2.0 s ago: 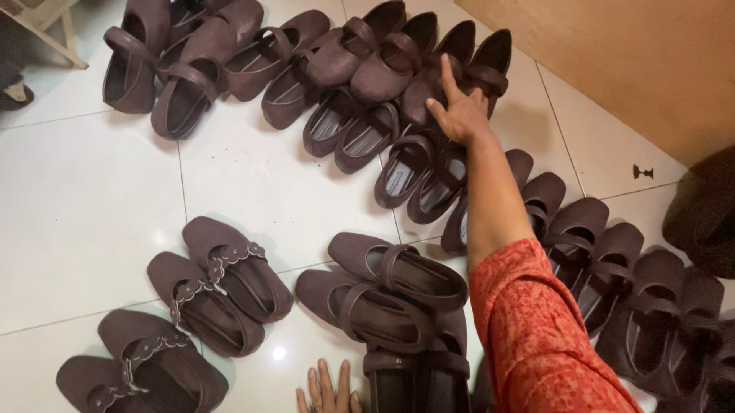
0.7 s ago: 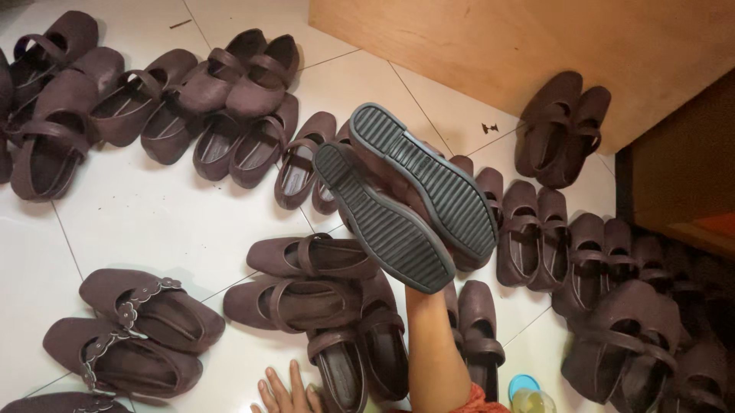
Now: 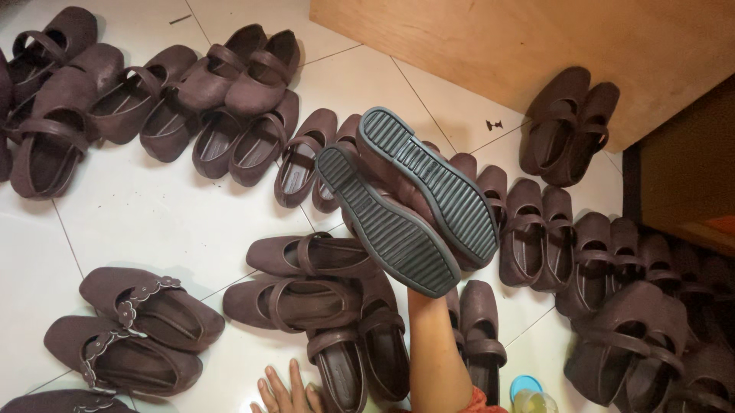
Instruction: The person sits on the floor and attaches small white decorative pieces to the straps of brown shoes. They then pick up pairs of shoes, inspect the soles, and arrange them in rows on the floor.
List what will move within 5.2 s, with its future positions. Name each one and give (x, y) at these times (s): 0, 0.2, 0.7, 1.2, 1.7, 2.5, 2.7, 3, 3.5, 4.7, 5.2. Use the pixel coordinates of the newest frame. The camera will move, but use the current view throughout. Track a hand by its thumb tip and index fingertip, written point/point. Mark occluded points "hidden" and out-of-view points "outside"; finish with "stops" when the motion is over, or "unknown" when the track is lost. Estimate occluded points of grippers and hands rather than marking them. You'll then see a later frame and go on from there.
pair of brown strap shoes: (409, 200) (408, 200) (418, 201) (554, 292) (512, 310) (433, 285) (433, 285) (433, 285) (421, 285) (518, 312) (496, 308)
left hand: (311, 373)/(291, 350) (312, 374)/(291, 352) (316, 376)/(297, 351) (299, 379)/(279, 351) (289, 369)/(271, 341) (289, 367)/(271, 341) (281, 368)/(264, 340) (274, 371)/(256, 342) (268, 373)/(252, 346) (278, 365)/(260, 338) (270, 366)/(253, 340)
right hand: (424, 199)/(419, 178) (427, 200)/(420, 179) (444, 198)/(434, 176) (614, 266)/(584, 230) (602, 341)/(595, 285) (464, 313)/(483, 273) (466, 307)/(488, 269) (456, 335)/(500, 297) (421, 338)/(404, 292) (492, 325)/(516, 260) (471, 310)/(501, 252)

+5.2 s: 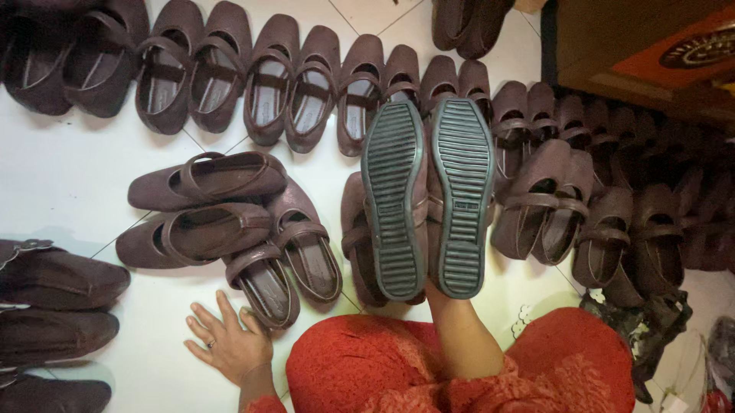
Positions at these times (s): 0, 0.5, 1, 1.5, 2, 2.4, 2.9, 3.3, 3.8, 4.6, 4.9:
pair of brown strap shoes: (428, 197) (423, 199) (363, 229) (473, 174) (486, 171) stops
pair of brown strap shoes: (358, 239) (358, 239) (358, 239) (358, 239) (380, 235) (386, 246) (371, 204) (354, 198) (355, 202) (380, 220) (380, 220)
left hand: (244, 308)/(218, 290) (235, 313)/(208, 294) (224, 318)/(196, 301) (213, 319)/(187, 303) (221, 322)/(194, 303) (228, 316)/(200, 296) (238, 312)/(211, 293) (241, 317)/(214, 298) (240, 317)/(212, 297) (222, 314)/(195, 294) (217, 316)/(188, 298)
right hand: (413, 208)/(437, 147) (402, 206)/(436, 148) (366, 234)/(417, 174) (460, 205)/(503, 164) (349, 258)/(390, 214) (393, 253)/(428, 199) (337, 215)/(363, 156) (332, 218)/(357, 161) (333, 218)/(359, 160) (358, 291)/(397, 224) (433, 381)/(428, 258)

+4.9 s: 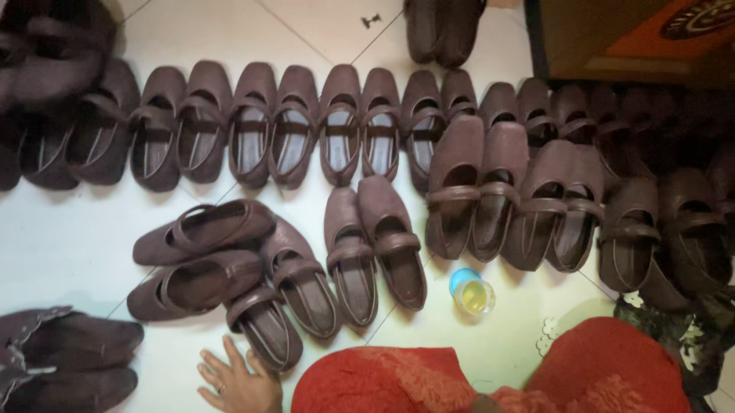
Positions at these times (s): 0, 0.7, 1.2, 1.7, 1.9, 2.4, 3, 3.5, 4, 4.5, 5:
left hand: (252, 345)/(223, 330) (250, 348)/(222, 332) (242, 345)/(214, 327) (259, 373)/(268, 367) outside (418, 395)/(416, 396) (396, 301)/(433, 307) (386, 296)/(393, 296) (414, 290)/(386, 239) (413, 292)/(391, 247) (416, 298)/(406, 265)
right hand: outside/(428, 281) (546, 241)/(471, 198) (461, 259)/(412, 230) (477, 377)/(452, 357) (467, 361)/(443, 343) (447, 345)/(428, 325) (468, 316)/(446, 297) (471, 311)/(454, 289) (423, 263)/(415, 243) (433, 267)/(430, 242) (432, 279)/(418, 264)

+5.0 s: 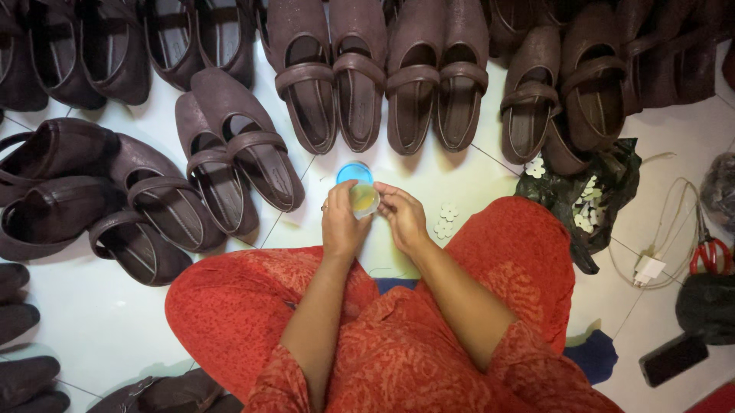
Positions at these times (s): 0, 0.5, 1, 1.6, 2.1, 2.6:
right hand: (381, 186)/(368, 174) (381, 187)/(371, 172) (385, 181)/(374, 170) (383, 202)/(375, 174) (396, 189)/(386, 179) (386, 188)/(379, 185)

